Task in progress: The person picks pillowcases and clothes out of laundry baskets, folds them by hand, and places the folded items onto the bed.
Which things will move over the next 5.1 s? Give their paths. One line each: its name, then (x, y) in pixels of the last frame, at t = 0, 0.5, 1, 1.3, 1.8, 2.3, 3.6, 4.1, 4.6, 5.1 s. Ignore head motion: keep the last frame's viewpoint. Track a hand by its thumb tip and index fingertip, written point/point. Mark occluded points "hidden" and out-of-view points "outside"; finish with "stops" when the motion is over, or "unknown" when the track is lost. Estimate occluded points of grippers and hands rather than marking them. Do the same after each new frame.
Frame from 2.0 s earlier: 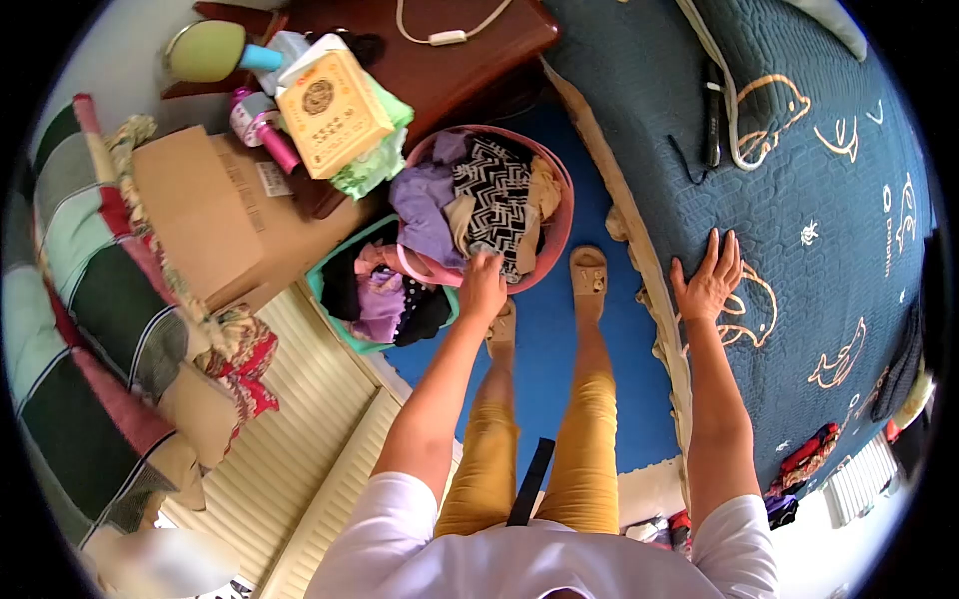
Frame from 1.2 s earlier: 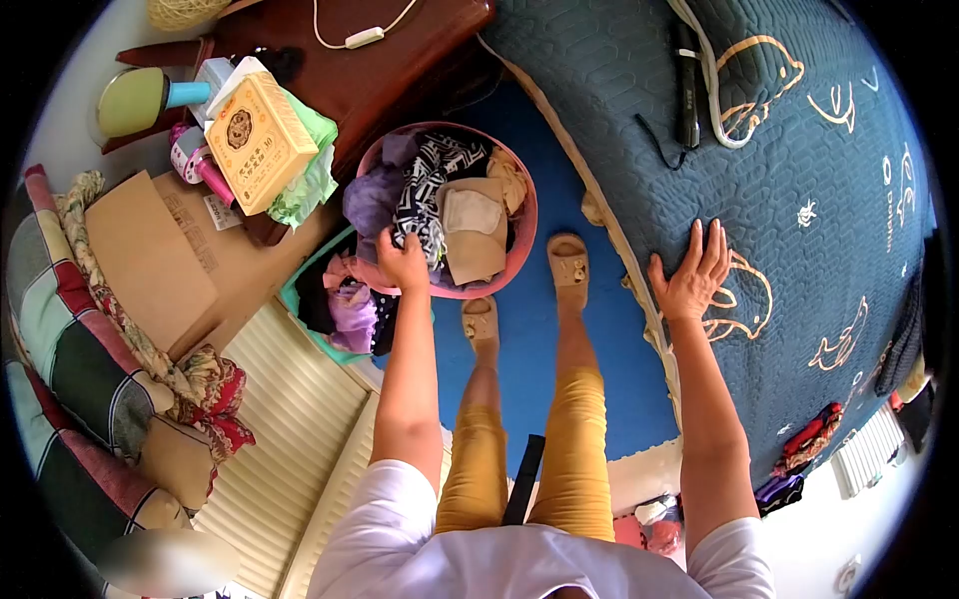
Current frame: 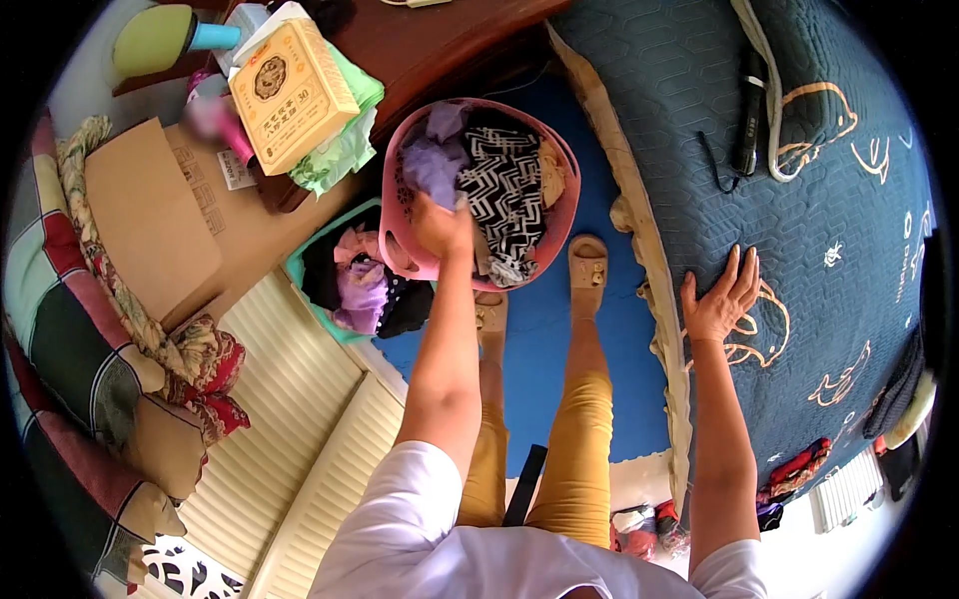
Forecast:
purple zippered pillowcase: (433, 162) (508, 183) (486, 167) (432, 200) (431, 226) (419, 241) (554, 525) outside outside outside
pink laundry basket: (479, 195) (540, 201) (522, 192) (483, 208) (438, 145) stops
left hand: (464, 196)/(420, 188) (554, 239)/(541, 211) (527, 219)/(500, 202) (453, 226)/(437, 219) (428, 235)/(406, 231) (408, 270)/(389, 254) outside outside outside outside
right hand: (693, 271)/(738, 246) (693, 272)/(739, 245) (694, 273)/(739, 245) (694, 273)/(738, 246) (695, 273)/(739, 246) (695, 272)/(739, 246) (626, 431)/(622, 372) outside/(643, 586) outside outside

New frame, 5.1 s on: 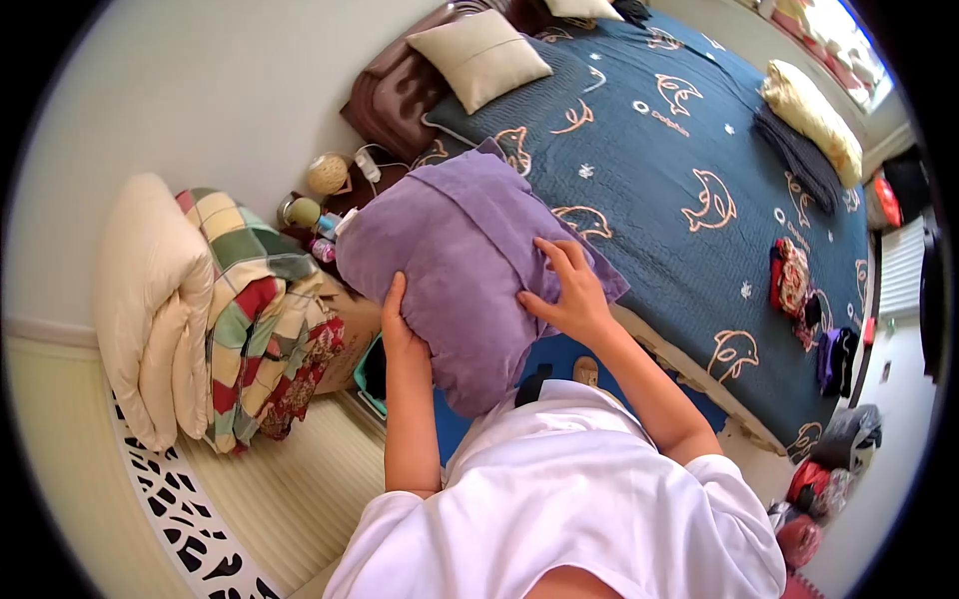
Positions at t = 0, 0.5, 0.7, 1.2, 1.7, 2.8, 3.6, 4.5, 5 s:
purple zippered pillowcase: (462, 270) (483, 248) (478, 248) (488, 281) (521, 273) (584, 270) (538, 282) (510, 293) (504, 273)
left hand: (401, 272)/(416, 263) (429, 267)/(399, 255) (441, 290)/(412, 264) (452, 335)/(425, 286) (467, 292)/(432, 259) (563, 366)/(565, 356) (496, 266)/(502, 235) (461, 279)/(446, 242) (446, 255)/(433, 237)
right hand: (534, 293)/(545, 242) (605, 276)/(591, 263) (590, 288)/(581, 253) (571, 217)/(563, 205) (548, 244)/(539, 258) (624, 219)/(612, 223) (604, 227)/(602, 203) (534, 273)/(529, 253) (569, 290)/(587, 262)

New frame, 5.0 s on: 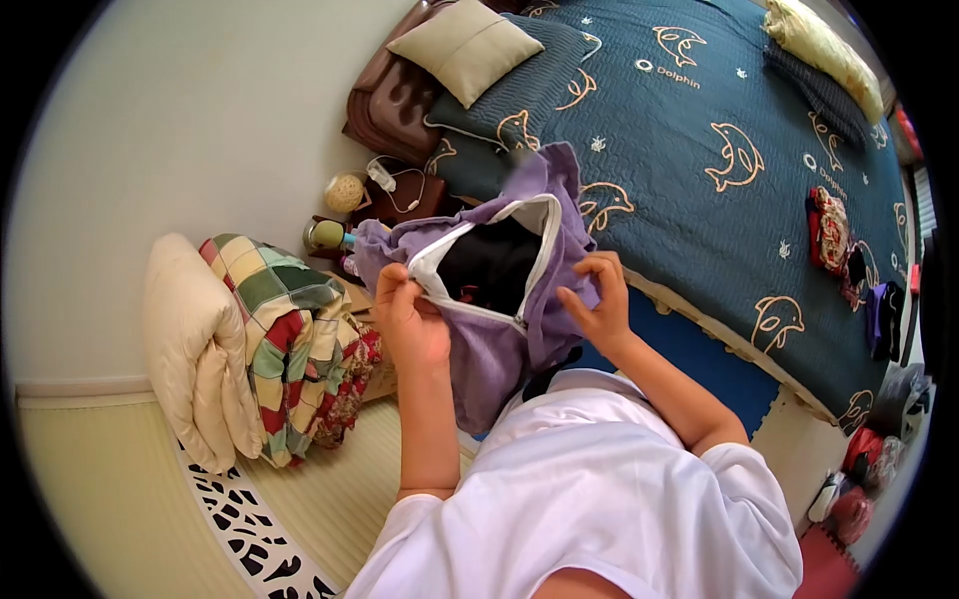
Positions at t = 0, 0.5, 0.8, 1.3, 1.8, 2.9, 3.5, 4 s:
purple zippered pillowcase: (482, 292) (501, 217) (551, 240) (599, 293) (591, 290) (579, 263) (524, 252) (569, 205)
left hand: (420, 286)/(402, 273) (405, 232)/(379, 224) (397, 263)/(384, 245) (522, 273)/(512, 265) (503, 268)/(519, 277) (444, 253)/(458, 251) (405, 265)/(424, 255) (459, 204)/(465, 196)
right hand: (560, 296)/(577, 263) (564, 222)/(569, 207) (578, 211)/(555, 199) (540, 258)/(529, 247) (531, 288)/(544, 267) (470, 397)/(459, 401) (535, 217)/(520, 188) (631, 166)/(628, 160)

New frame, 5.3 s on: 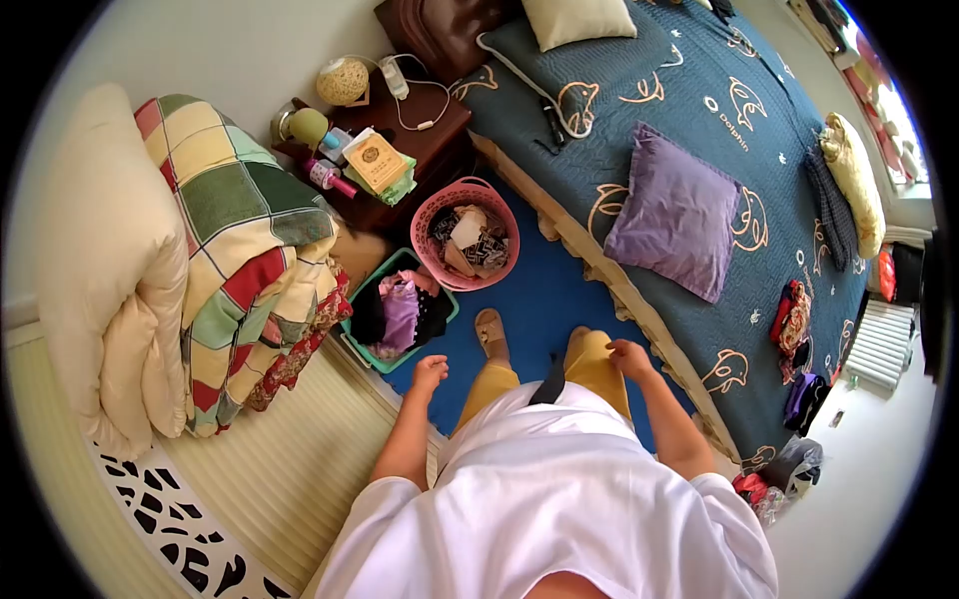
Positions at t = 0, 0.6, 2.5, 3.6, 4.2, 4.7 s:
black and white zigzag garment: (479, 249) (479, 249) (479, 249) (450, 248) (455, 231) (468, 245)
left hand: (445, 362)/(445, 355) (496, 358)/(496, 354) (347, 173)/(337, 165) (463, 272)/(462, 266) (481, 224)/(483, 205) (478, 259)/(470, 249)
right hand: (613, 358)/(608, 347) (584, 204)/(579, 189) unknown

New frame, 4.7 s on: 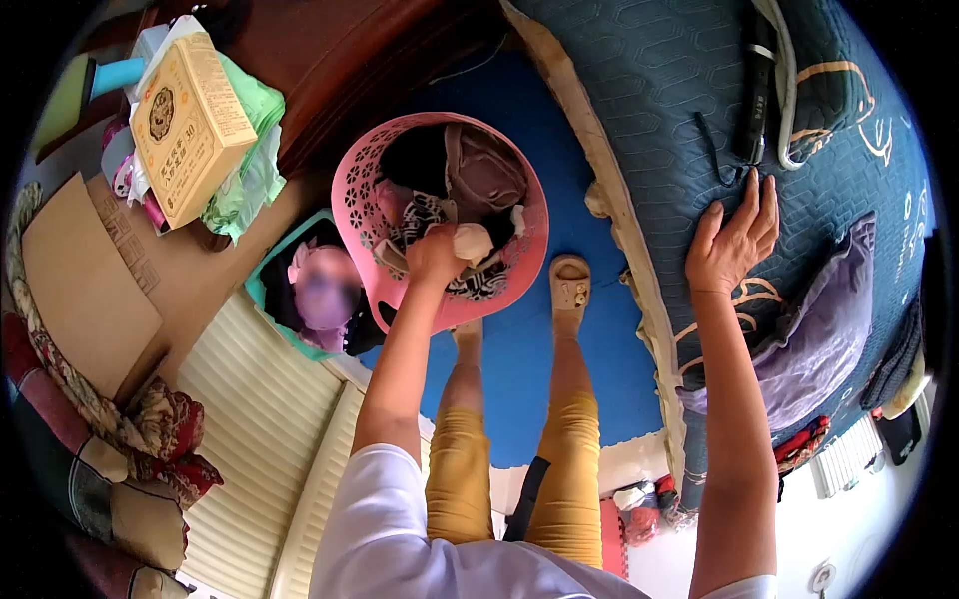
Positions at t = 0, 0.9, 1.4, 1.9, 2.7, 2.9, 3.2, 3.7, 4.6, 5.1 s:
black and white zigzag garment: (442, 240) (465, 241) (465, 241) (442, 213) (454, 181) (441, 202) stops
beige folded garment: (391, 258) (391, 258) (391, 258) (408, 247) (404, 167) stops
peach bundled garment: (470, 243) (388, 196) (388, 196) (388, 196) (388, 196) (388, 196) (388, 196) hidden hidden hidden
black garment with red patch: (499, 229) (492, 206) (486, 186) (476, 195) (476, 195) (476, 195) (476, 195) hidden hidden hidden
plain black cloth: hidden hidden hidden hidden hidden hidden (450, 213) (440, 197) (446, 208) (495, 204)
left hand: (458, 258)/(449, 230) (440, 157)/(412, 151) (529, 226)/(499, 199) (459, 205)/(439, 223) (489, 198)/(435, 181) (441, 210)/(413, 208) (451, 212)/(441, 201) (492, 214)/(486, 204) (440, 216)/(411, 233) (442, 225)/(435, 225)

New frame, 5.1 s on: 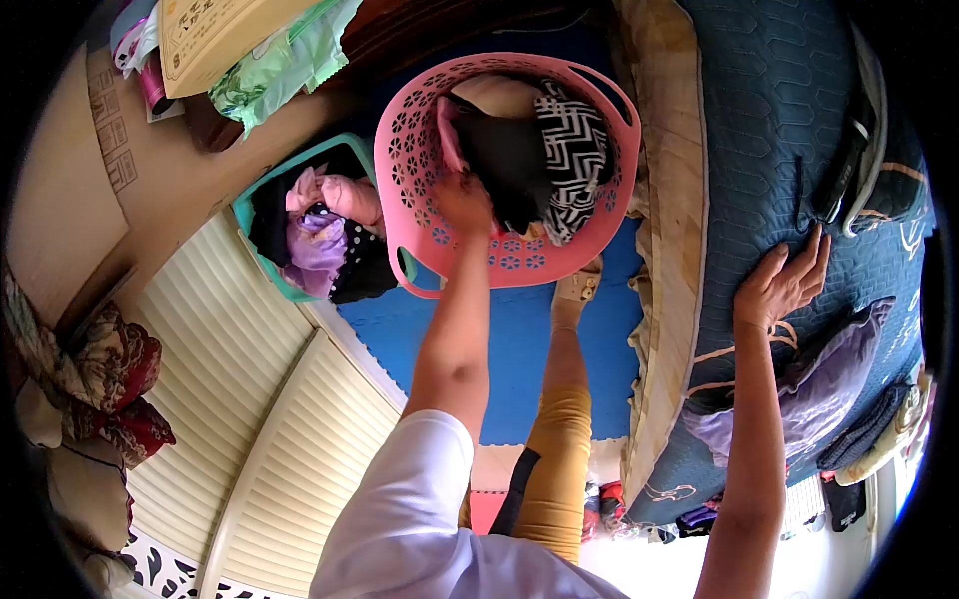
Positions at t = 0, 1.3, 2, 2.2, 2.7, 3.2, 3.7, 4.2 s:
pink plastic package: (451, 150) (512, 149) (508, 170) (508, 170) (507, 205) (487, 263) stops
khaki cloth: hidden (465, 148) (461, 134) (460, 137) (449, 142) (339, 441) outside hidden
left hand: (475, 182)/(467, 180) (516, 164)/(513, 149) (476, 145)/(454, 151) (489, 156)/(468, 157) (460, 190)/(458, 190) (338, 439)/(332, 389) outside outside

